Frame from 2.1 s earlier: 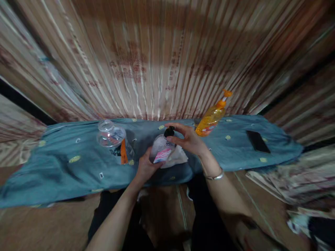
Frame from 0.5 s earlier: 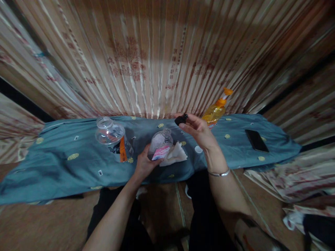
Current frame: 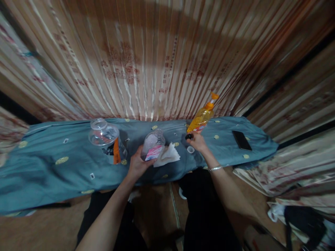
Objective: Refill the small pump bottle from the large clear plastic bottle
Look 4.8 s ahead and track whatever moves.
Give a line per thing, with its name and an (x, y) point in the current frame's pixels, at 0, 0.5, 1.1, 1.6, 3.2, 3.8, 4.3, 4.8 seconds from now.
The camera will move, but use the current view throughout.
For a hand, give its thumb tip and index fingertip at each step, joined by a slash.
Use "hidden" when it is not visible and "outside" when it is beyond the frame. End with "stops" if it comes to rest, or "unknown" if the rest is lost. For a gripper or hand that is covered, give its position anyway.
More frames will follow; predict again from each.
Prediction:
small clear bottle with pink label: (153, 146) (152, 144) (156, 150) (164, 142) (163, 136) (154, 143) (154, 141) (156, 139)
white paper tissue: (168, 155) (168, 155) (168, 155) (168, 155) (154, 153) (150, 154) stops
left hand: (155, 158)/(148, 149) (155, 158)/(147, 145) (158, 165)/(145, 144) (119, 162)/(112, 160) (143, 153)/(140, 147) (121, 164)/(97, 157) unknown
right hand: (187, 140)/(184, 135) (179, 140)/(181, 132) (153, 164)/(152, 157) (160, 148)/(162, 145) (158, 142)/(162, 141) (151, 151)/(158, 147) (154, 155)/(155, 147) (154, 151)/(157, 145)

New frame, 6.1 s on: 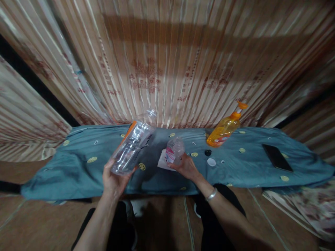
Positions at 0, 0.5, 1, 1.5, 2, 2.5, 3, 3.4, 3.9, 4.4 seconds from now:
large clear bottle with orange strip: (133, 144) (137, 151) (134, 154) (134, 155) (131, 156) (128, 156) (128, 156) (129, 156) (131, 156) (134, 155)
left hand: (116, 157)/(121, 151) (112, 160)/(121, 155) (111, 160)/(118, 156) (112, 159)/(120, 156) (96, 159)/(112, 156) (88, 162)/(108, 153) (88, 162)/(106, 154) (88, 163)/(107, 156) (88, 163)/(106, 154) (97, 163)/(112, 154)
right hand: (168, 164)/(173, 153) (171, 157)/(174, 147) (171, 158)/(174, 146) (172, 157)/(175, 144) (171, 158)/(175, 145) (168, 160)/(173, 146) (169, 160)/(172, 147) (167, 160)/(172, 148) (169, 161)/(173, 147) (171, 160)/(173, 146)

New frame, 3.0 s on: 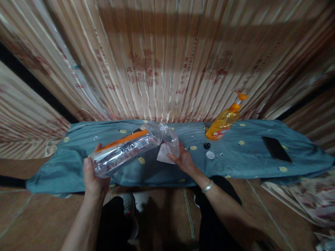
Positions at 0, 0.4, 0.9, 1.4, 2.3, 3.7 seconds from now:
large clear bottle with orange strip: (126, 150) (127, 150) (129, 150) (132, 148) stops
left hand: (85, 156)/(104, 148) (85, 157)/(105, 150) (86, 157)/(104, 149) (94, 157)/(110, 148) (117, 162)/(108, 145) (118, 161)/(111, 145)

